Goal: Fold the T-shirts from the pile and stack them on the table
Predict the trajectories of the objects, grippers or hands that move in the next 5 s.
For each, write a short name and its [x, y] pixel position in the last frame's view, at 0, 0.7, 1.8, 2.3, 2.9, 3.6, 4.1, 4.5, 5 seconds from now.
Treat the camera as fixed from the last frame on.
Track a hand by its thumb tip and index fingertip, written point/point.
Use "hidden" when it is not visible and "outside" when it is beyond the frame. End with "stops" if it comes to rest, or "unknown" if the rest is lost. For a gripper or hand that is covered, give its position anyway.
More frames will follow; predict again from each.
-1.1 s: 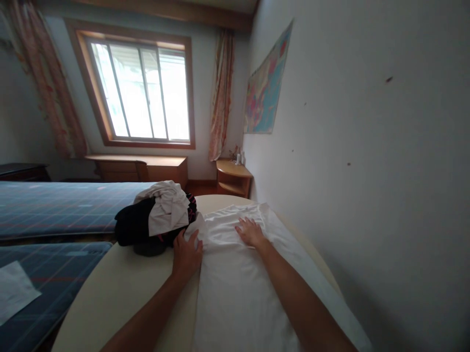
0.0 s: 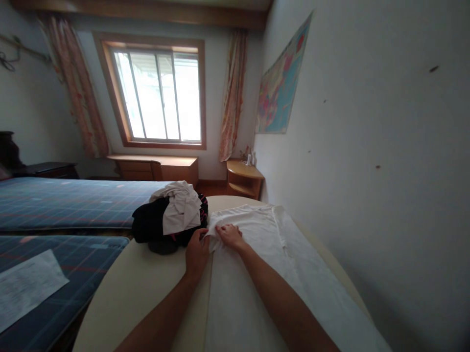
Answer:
white T-shirt: [261, 266] [258, 279] [251, 275] [243, 273] [249, 270] [269, 259] [269, 255] [256, 275] [256, 276]
left hand: [207, 236]/[208, 231] [214, 251]/[220, 243] [219, 251]/[221, 250] [217, 251]/[219, 249] [216, 249]/[216, 245] [222, 253]/[222, 245] [218, 256]/[221, 246] [213, 254]/[218, 247] [214, 254]/[220, 249]
right hand: [217, 226]/[219, 233] [251, 225]/[255, 214] [231, 219]/[227, 215] [222, 217]/[223, 210] [230, 216]/[231, 213] [225, 230]/[221, 226] [230, 225]/[229, 221] [255, 230]/[261, 229] [256, 226]/[258, 219]

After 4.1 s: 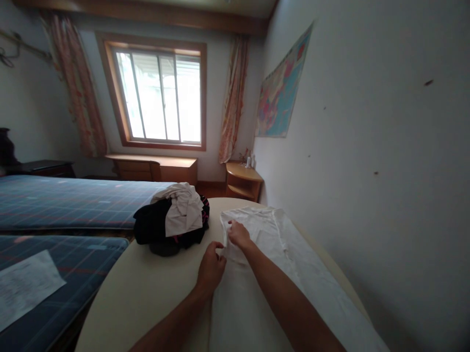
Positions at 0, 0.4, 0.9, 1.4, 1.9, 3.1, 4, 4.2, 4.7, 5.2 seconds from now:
white T-shirt: [270, 258] [258, 278] [257, 279] [271, 262] [267, 264] [262, 286] [284, 297] [266, 292] [251, 279] [250, 286]
left hand: [220, 259]/[222, 248] [215, 256]/[219, 249] [216, 257]/[221, 251] [216, 257]/[220, 253] [216, 255]/[216, 255] [241, 267]/[245, 259] [277, 305]/[272, 276] [257, 291]/[256, 265] [237, 273]/[240, 260] [218, 311]/[226, 291]
right hand: [231, 228]/[230, 223] [256, 233]/[262, 231] [257, 229]/[259, 222] [220, 237]/[222, 227] [215, 235]/[224, 223] [236, 230]/[231, 218] [277, 281]/[272, 256] [261, 272]/[259, 249] [246, 250]/[247, 234] [251, 250]/[242, 240]

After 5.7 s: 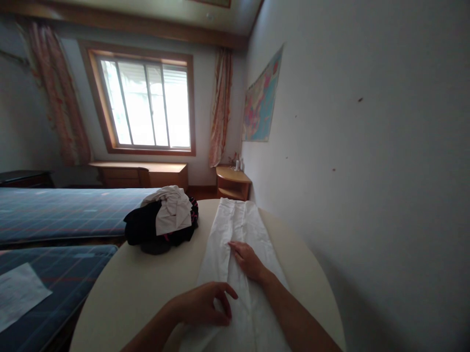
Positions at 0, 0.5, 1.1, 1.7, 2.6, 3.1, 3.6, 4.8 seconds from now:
white T-shirt: [235, 272] [236, 272] [238, 271] [240, 275] [243, 269] [243, 266] [242, 261] [236, 255]
left hand: [225, 328]/[237, 301] [229, 328]/[249, 322] [246, 340]/[255, 335] outside/[259, 318] [239, 320]/[247, 281] [242, 332]/[250, 287] [233, 308]/[243, 282] [233, 299]/[241, 284]
right hand: [234, 251]/[227, 243] [238, 250]/[231, 243] [240, 247]/[236, 242] [240, 263]/[238, 251] [235, 238]/[237, 240] [234, 231]/[234, 227] [229, 219]/[229, 216] [214, 216]/[215, 213]

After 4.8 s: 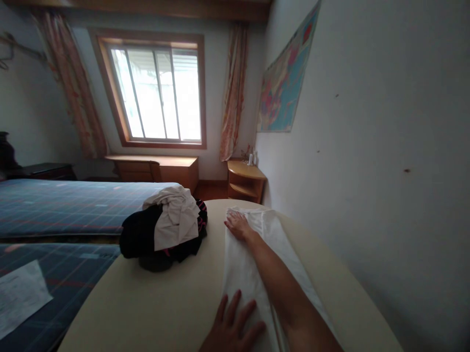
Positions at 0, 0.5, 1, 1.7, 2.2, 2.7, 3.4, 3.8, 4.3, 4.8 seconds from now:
white T-shirt: [253, 279] [266, 297] [266, 300] [262, 301] [260, 301] [255, 287] [257, 311] [259, 321] [262, 336] [262, 336]
left hand: [251, 348]/[262, 326] outside/[266, 330] outside/[273, 331] outside/[262, 325] outside outside/[262, 321] outside/[255, 323] outside/[267, 345] outside outside
right hand: [225, 223]/[227, 218] [260, 248]/[265, 241] [261, 250]/[260, 244] [261, 265]/[253, 251] [257, 276]/[259, 254] [251, 247]/[255, 234] outside/[254, 325] outside/[262, 341] outside outside

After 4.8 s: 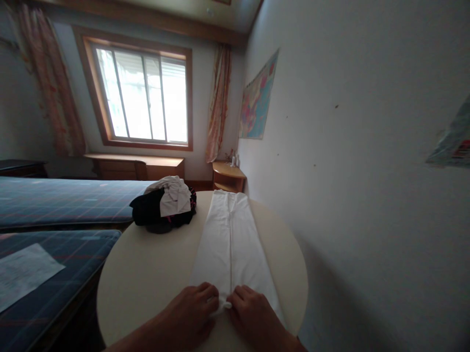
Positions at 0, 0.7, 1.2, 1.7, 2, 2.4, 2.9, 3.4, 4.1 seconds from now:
white T-shirt: [231, 249] [230, 251] [231, 247] [231, 230] [230, 229] [230, 229] [228, 256] [229, 270] [228, 266]
left hand: [207, 323]/[217, 315] [178, 314]/[212, 309] [198, 268]/[207, 266] [212, 218]/[213, 216] [215, 251]/[222, 235] [213, 261]/[217, 260] [200, 317]/[205, 312] [209, 273]/[213, 262] [203, 263]/[205, 261]
right hand: [232, 307]/[229, 310] [280, 326]/[250, 300] [266, 276]/[264, 286] [255, 220]/[253, 221] [241, 253]/[237, 242] [240, 264]/[236, 261] [241, 329]/[239, 320] [249, 274]/[248, 268] [252, 268]/[253, 269]

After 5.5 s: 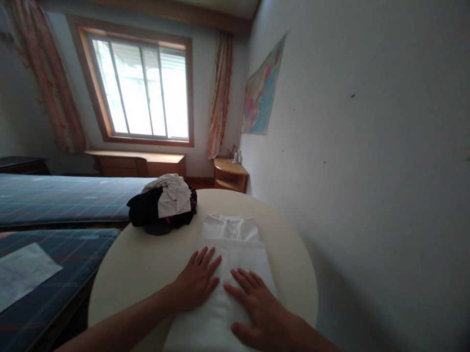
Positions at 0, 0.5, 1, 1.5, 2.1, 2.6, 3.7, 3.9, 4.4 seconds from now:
white T-shirt: [228, 274] [231, 277] [231, 273] [233, 261] [227, 266] [229, 264] [228, 271] stops
left hand: [218, 279]/[222, 259] [212, 256]/[215, 245] [207, 250]/[209, 248] [214, 210]/[215, 211] [208, 217]/[209, 215] [226, 228]/[226, 219] [218, 225]/[215, 218] [215, 225]/[213, 217] [209, 223]/[205, 214]
right hand: [236, 335]/[225, 288] [252, 258]/[250, 251] [251, 252]/[250, 255] [252, 213]/[250, 213] [249, 221]/[247, 218] [233, 227]/[232, 220] [240, 225]/[246, 219] [240, 226]/[245, 220] [253, 227]/[258, 223]

